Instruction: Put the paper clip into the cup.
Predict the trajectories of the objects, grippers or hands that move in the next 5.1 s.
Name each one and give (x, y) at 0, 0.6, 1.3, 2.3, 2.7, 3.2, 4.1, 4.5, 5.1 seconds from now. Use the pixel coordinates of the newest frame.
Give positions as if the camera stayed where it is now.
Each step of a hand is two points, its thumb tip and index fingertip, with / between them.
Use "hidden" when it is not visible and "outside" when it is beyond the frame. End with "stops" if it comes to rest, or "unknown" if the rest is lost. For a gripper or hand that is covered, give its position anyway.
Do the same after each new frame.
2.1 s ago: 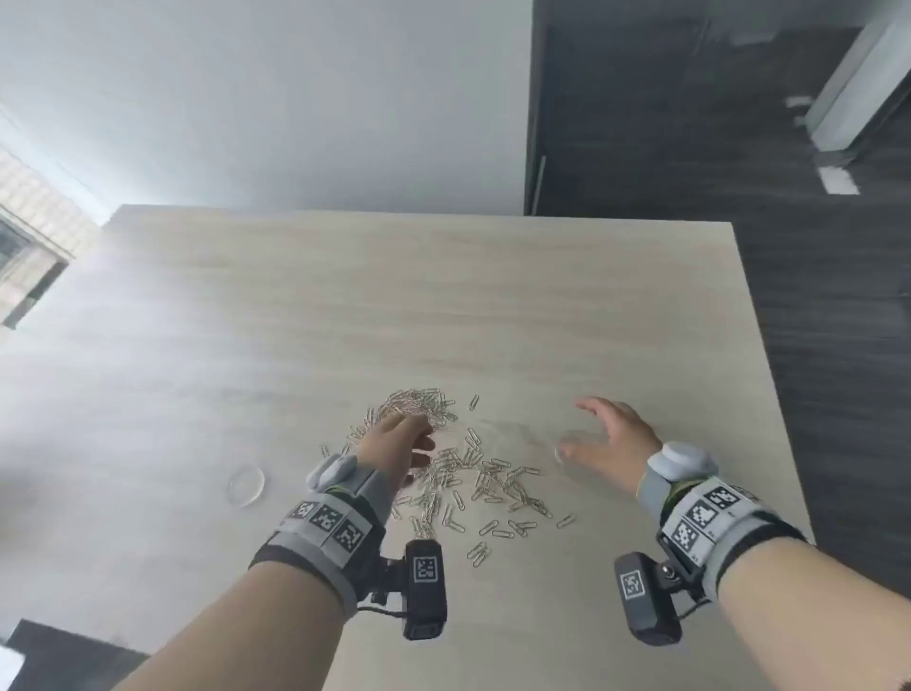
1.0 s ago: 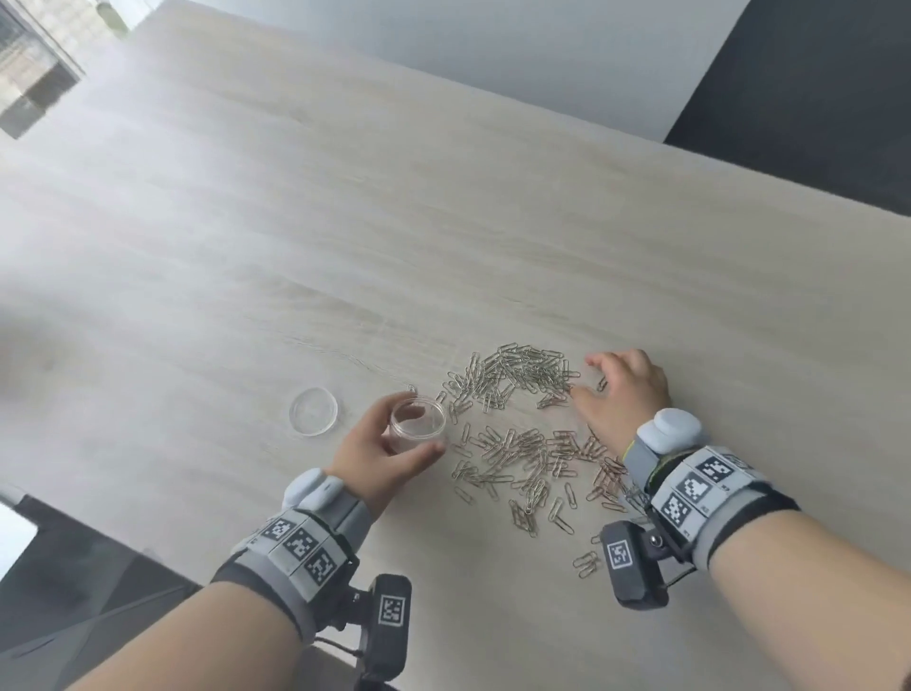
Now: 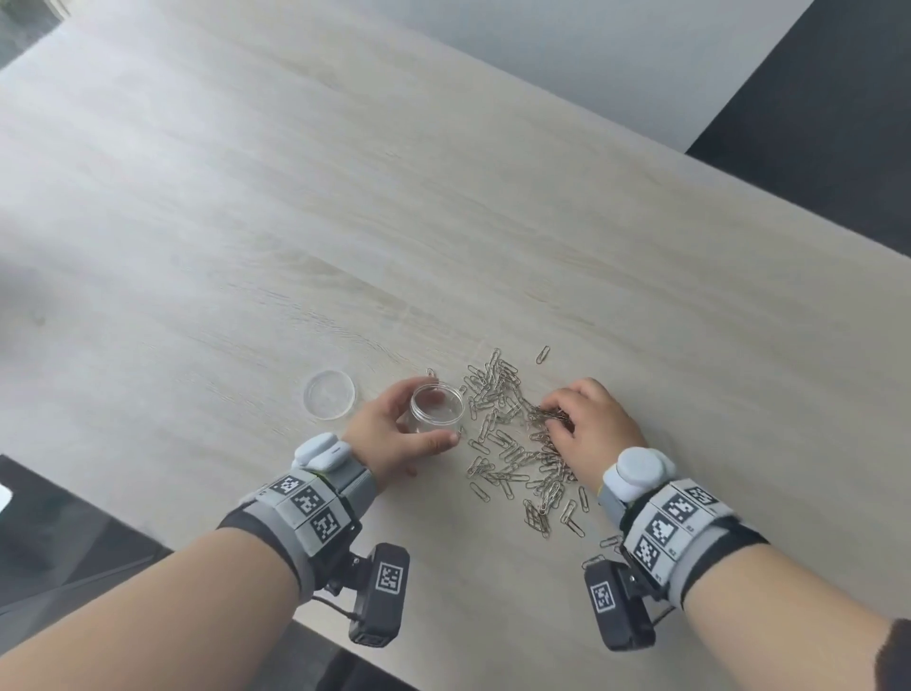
transparent plastic cup: (437, 409) (492, 455) (483, 459) (465, 457) (482, 467) (506, 475) (487, 469) (433, 426) (417, 409)
pile of metal paper clips: (521, 442) (541, 452) (551, 464) (540, 465) (551, 467) (541, 466) (531, 469) (531, 469) (493, 459)
left hand: (459, 435)/(437, 377) (514, 497)/(499, 421) (512, 503)/(484, 432) (495, 490)/(466, 430) (504, 505)/(485, 437) (527, 518)/(510, 444) (509, 509)/(489, 439) (461, 458)/(434, 393) (444, 439)/(420, 379)
right hand: (550, 422)/(542, 410) (572, 445)/(568, 440) (583, 460)/(585, 442) (592, 475)/(584, 460) (594, 466)/(593, 459) (534, 444)/(535, 435) (533, 460)/(515, 453) (564, 405)/(567, 373) (510, 423)/(497, 398)

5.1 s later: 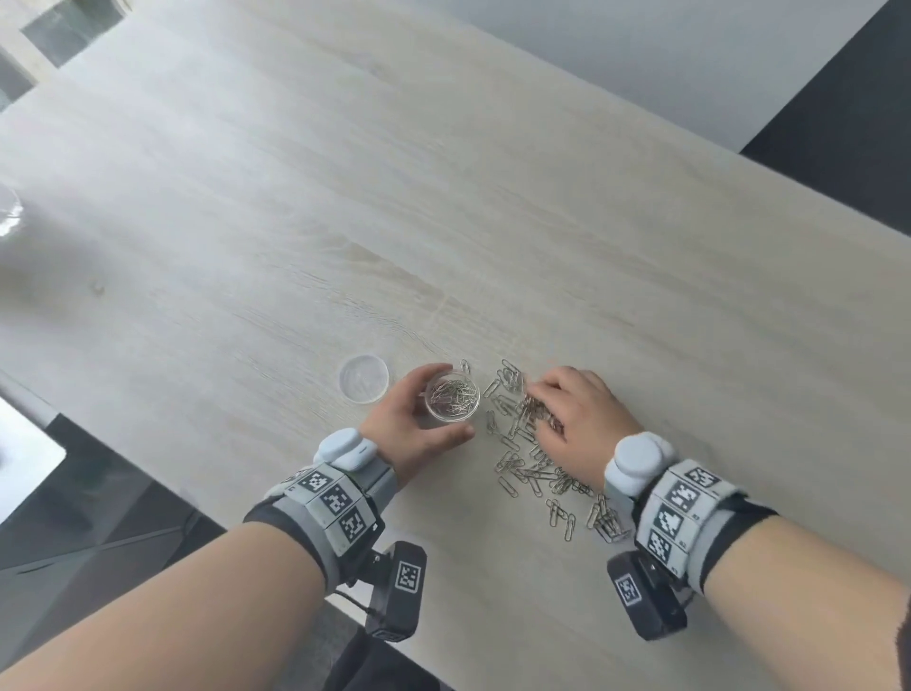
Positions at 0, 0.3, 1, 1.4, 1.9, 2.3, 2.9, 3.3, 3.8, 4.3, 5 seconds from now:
transparent plastic cup: (451, 399) (431, 389) (432, 392) (445, 403) (496, 439) (498, 442) (516, 462) (545, 490) (566, 503) (574, 510) (544, 471)
pile of metal paper clips: (538, 449) (521, 448) (540, 478) (620, 463) (618, 526) (620, 524) (620, 532) (621, 519) (645, 533) (620, 516) (624, 504)
left hand: (477, 431)/(454, 369) (459, 418)/(436, 363) (459, 419)/(432, 364) (472, 430)/(447, 376) (522, 471)/(496, 411) (524, 473)/(498, 413) (539, 498)/(514, 431) (571, 528)/(543, 452) (587, 544)/(570, 464) (607, 551)/(596, 479) (568, 513)/(540, 438)
right hand: (542, 420)/(530, 395) (499, 395)/(486, 368) (523, 447)/(519, 436) (521, 492)/(521, 489) (568, 460)/(571, 398) (599, 483)/(592, 440) (601, 559)/(595, 474) (633, 520)/(609, 489) (647, 506)/(642, 503) (603, 519)/(592, 513) (636, 528)/(681, 466)

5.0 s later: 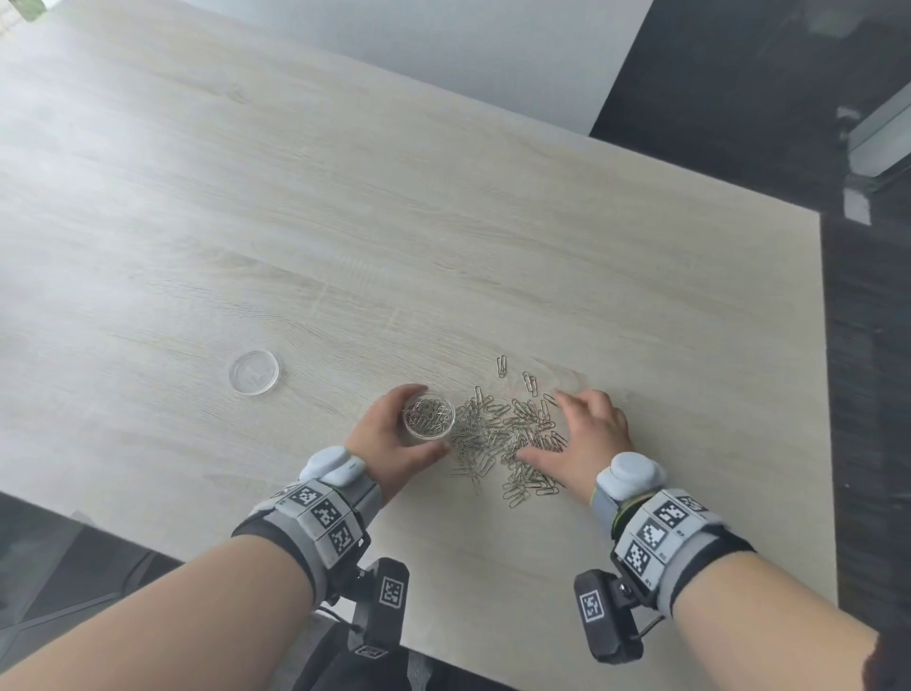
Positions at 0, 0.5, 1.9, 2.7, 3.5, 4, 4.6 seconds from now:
transparent plastic cup: (428, 417) (431, 422) (417, 414) (417, 413) (421, 417) (443, 428) (501, 452)
pile of metal paper clips: (510, 435) (501, 436) (497, 446) (483, 454) (503, 462) (530, 466) (521, 446)
left hand: (450, 447)/(425, 391) (449, 450)/(428, 391) (440, 441)/(417, 387) (440, 441)/(419, 387) (440, 444)/(420, 389) (463, 457)/(444, 397) (527, 480)/(522, 424)
right hand: (519, 451)/(555, 392) (529, 438)/(525, 431) (493, 395)/(496, 358) (473, 462)/(465, 446) (504, 450)/(492, 433) (536, 441)/(529, 434) (520, 449)/(509, 439)

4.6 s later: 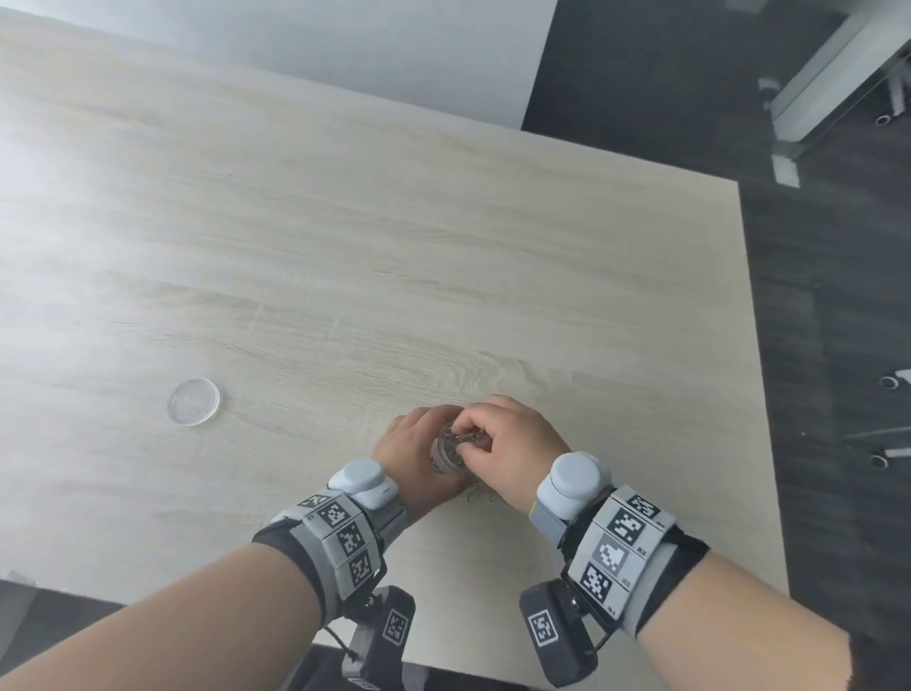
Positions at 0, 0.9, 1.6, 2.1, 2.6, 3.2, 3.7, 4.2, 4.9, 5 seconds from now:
transparent plastic cup: (448, 449) (406, 409) (404, 422) (405, 423) (406, 431) (406, 429) (404, 430) (406, 429) (402, 433) (395, 435)
pile of metal paper clips: (467, 440) (484, 455) (471, 453) (477, 453) (450, 465) (473, 452) (460, 453) (470, 453) (437, 464) (432, 468)
left hand: (476, 473)/(466, 418) (428, 435)/(401, 387) (427, 449)/(403, 398) (424, 450)/(402, 398) (424, 460)/(405, 404) (423, 457)/(405, 399) (423, 458)/(404, 400) (423, 456)/(405, 398) (422, 462)/(408, 406) (420, 462)/(410, 409)
right hand: (465, 444)/(452, 435) (502, 477)/(505, 429) (488, 457)/(482, 433) (525, 445)/(510, 444) (432, 418)/(426, 415) (496, 418)/(491, 396) (471, 485)/(462, 423) (498, 449)/(485, 438) (413, 419)/(406, 413) (404, 423)/(395, 416)

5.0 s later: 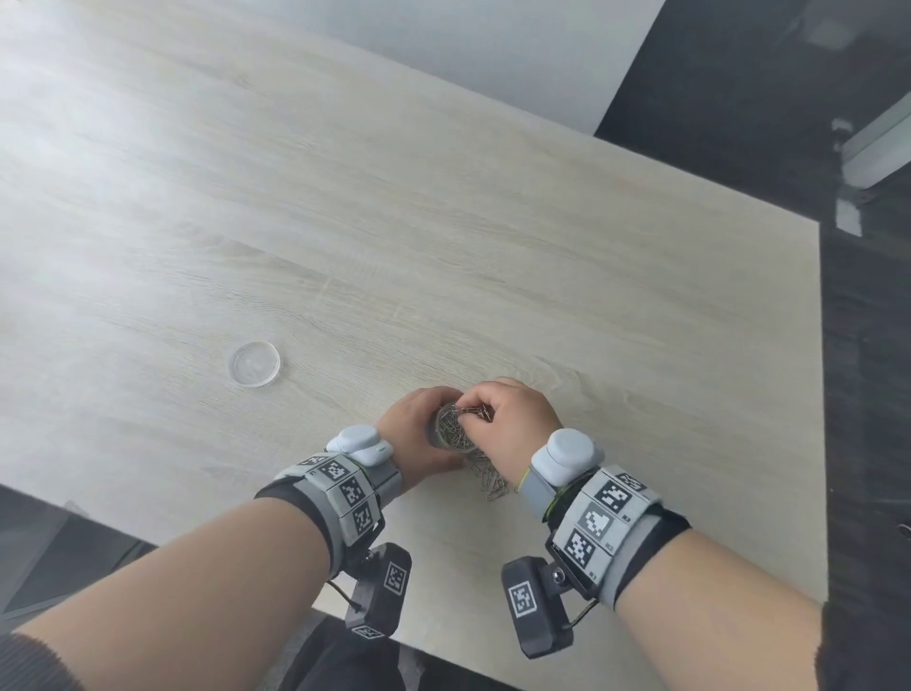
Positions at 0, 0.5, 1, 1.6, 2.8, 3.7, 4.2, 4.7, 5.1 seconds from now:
transparent plastic cup: (451, 427) (457, 422) (455, 419) (456, 420) (437, 402) (462, 401) (513, 420) (507, 415) (507, 416)
pile of metal paper clips: (487, 467) (520, 463) (495, 460) (542, 483) (476, 460) (561, 482) (555, 481) (558, 471) (567, 474)
left hand: (476, 459)/(467, 405) (466, 456)/(459, 393) (463, 453)/(458, 391) (464, 455)/(459, 392) (451, 433)/(437, 375) (482, 429)/(456, 377) (533, 451)/(513, 393) (519, 448)/(506, 392) (516, 449)/(507, 391)
right hand: (464, 417)/(456, 409) (522, 430)/(528, 398) (487, 498)/(475, 444) (540, 454)/(530, 455) (465, 480)/(469, 431) (572, 500)/(584, 437) (551, 511)/(555, 455) (578, 465)/(567, 460) (588, 458)/(580, 456)

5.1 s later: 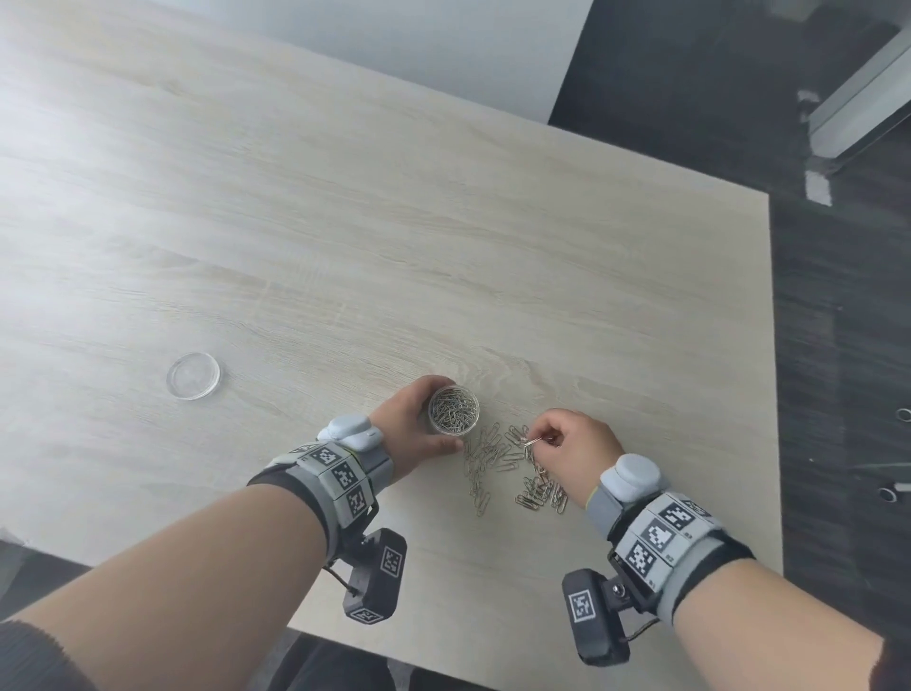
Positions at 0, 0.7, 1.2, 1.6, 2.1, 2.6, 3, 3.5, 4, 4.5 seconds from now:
transparent plastic cup: (453, 410) (445, 418) (448, 416) (454, 417) (452, 416) (453, 416) (452, 418) (452, 417) (443, 421) (429, 414)
pile of metal paper clips: (518, 464) (477, 467) (480, 470) (520, 464) (510, 458) (490, 458) (505, 468) (506, 479) (477, 467) (477, 467)
left hand: (462, 444)/(452, 386) (461, 449)/(458, 397) (462, 448)/(458, 393) (459, 450)/(456, 391) (459, 449)/(453, 389) (460, 451)/(454, 390) (457, 449)/(454, 391) (456, 453)/(454, 394) (456, 449)/(457, 395) (437, 445)/(426, 389)
right hand: (537, 447)/(527, 445) (464, 410)/(453, 406) (469, 420)/(458, 419) (557, 444)/(552, 424) (508, 481)/(528, 424) (483, 454)/(498, 433) (516, 447)/(507, 435) (502, 421)/(494, 414) (450, 406)/(446, 401) (479, 368)/(461, 334)

